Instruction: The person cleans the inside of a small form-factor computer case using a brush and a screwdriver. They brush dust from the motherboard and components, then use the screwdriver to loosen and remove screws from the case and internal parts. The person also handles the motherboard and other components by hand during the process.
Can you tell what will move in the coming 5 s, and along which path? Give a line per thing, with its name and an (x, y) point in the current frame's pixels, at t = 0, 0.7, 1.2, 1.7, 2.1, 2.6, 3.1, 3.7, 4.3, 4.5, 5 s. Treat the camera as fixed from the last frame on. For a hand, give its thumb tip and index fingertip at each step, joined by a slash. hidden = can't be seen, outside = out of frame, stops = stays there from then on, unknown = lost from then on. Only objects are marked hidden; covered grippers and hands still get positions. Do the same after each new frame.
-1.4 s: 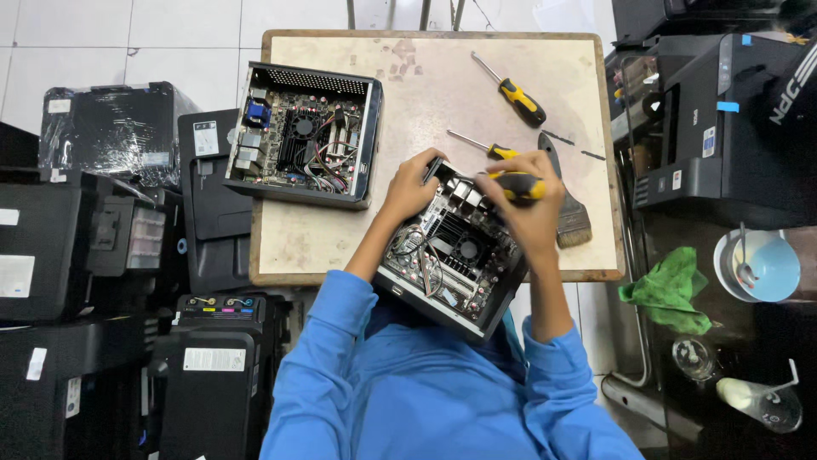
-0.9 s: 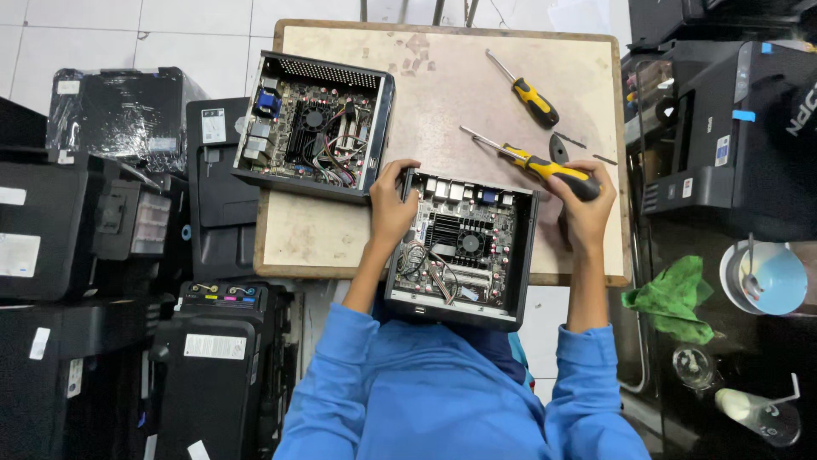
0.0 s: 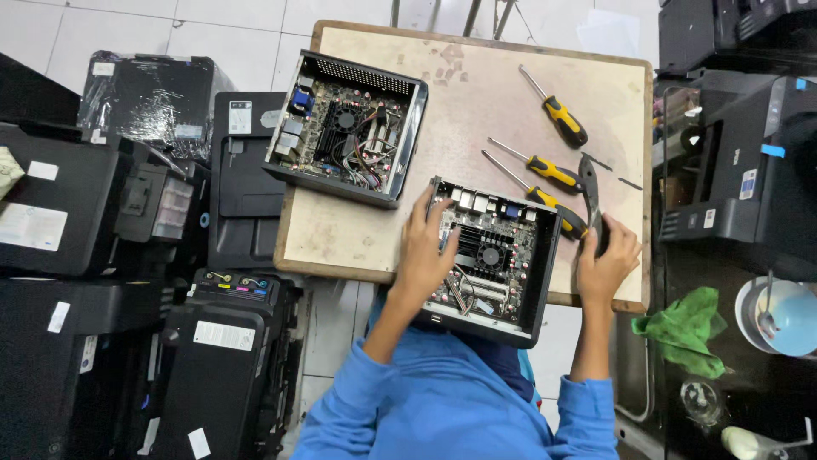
dark-handled paintbrush: (594, 215) (595, 217) (604, 239) (627, 238) (573, 224) (544, 210) (531, 222) (515, 234) (516, 230) (525, 234) (513, 228)
left hand: (458, 230)/(451, 203) (463, 258)/(453, 237) (456, 255)/(453, 235) (456, 258)/(453, 234) (457, 256)/(454, 235) (455, 258)/(453, 234) (460, 255)/(454, 236) (465, 259)/(455, 233) (467, 261)/(455, 227) (483, 279)/(472, 232) (476, 272)/(470, 234)
right hand: (591, 231)/(603, 216) (588, 234)/(628, 213) (596, 238)/(622, 234) (597, 229)/(609, 228) (550, 217)/(566, 213) (514, 200)/(525, 190) (501, 207)/(501, 197) (482, 219)/(490, 190) (487, 221)/(485, 208) (493, 219)/(493, 208) (479, 227)/(481, 221)

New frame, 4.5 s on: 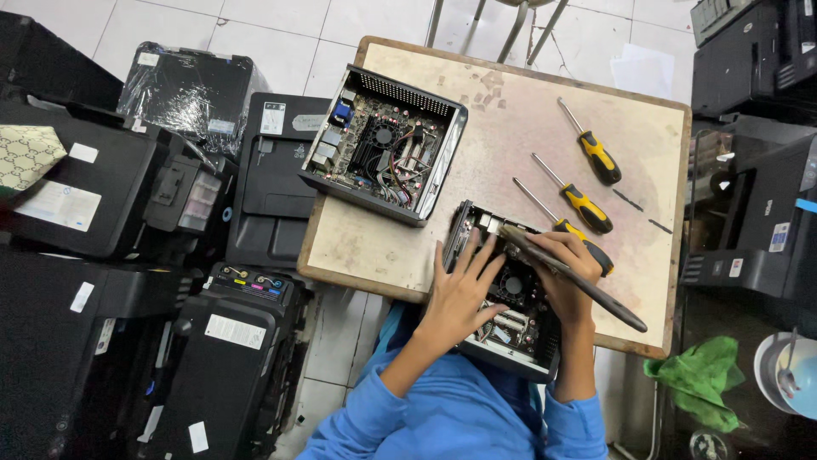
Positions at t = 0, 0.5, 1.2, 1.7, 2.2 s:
dark-handled paintbrush: (562, 270) (549, 261) (537, 258) (520, 257) (563, 237)
left hand: (508, 307)/(502, 258) (501, 298)/(500, 260) (504, 297)/(505, 256) (504, 295)/(503, 250) (506, 300)/(491, 224)
right hand: (525, 248)/(527, 237) (511, 254)/(512, 249) (519, 255)/(524, 252) (522, 261)/(523, 255) (516, 239)/(520, 235)

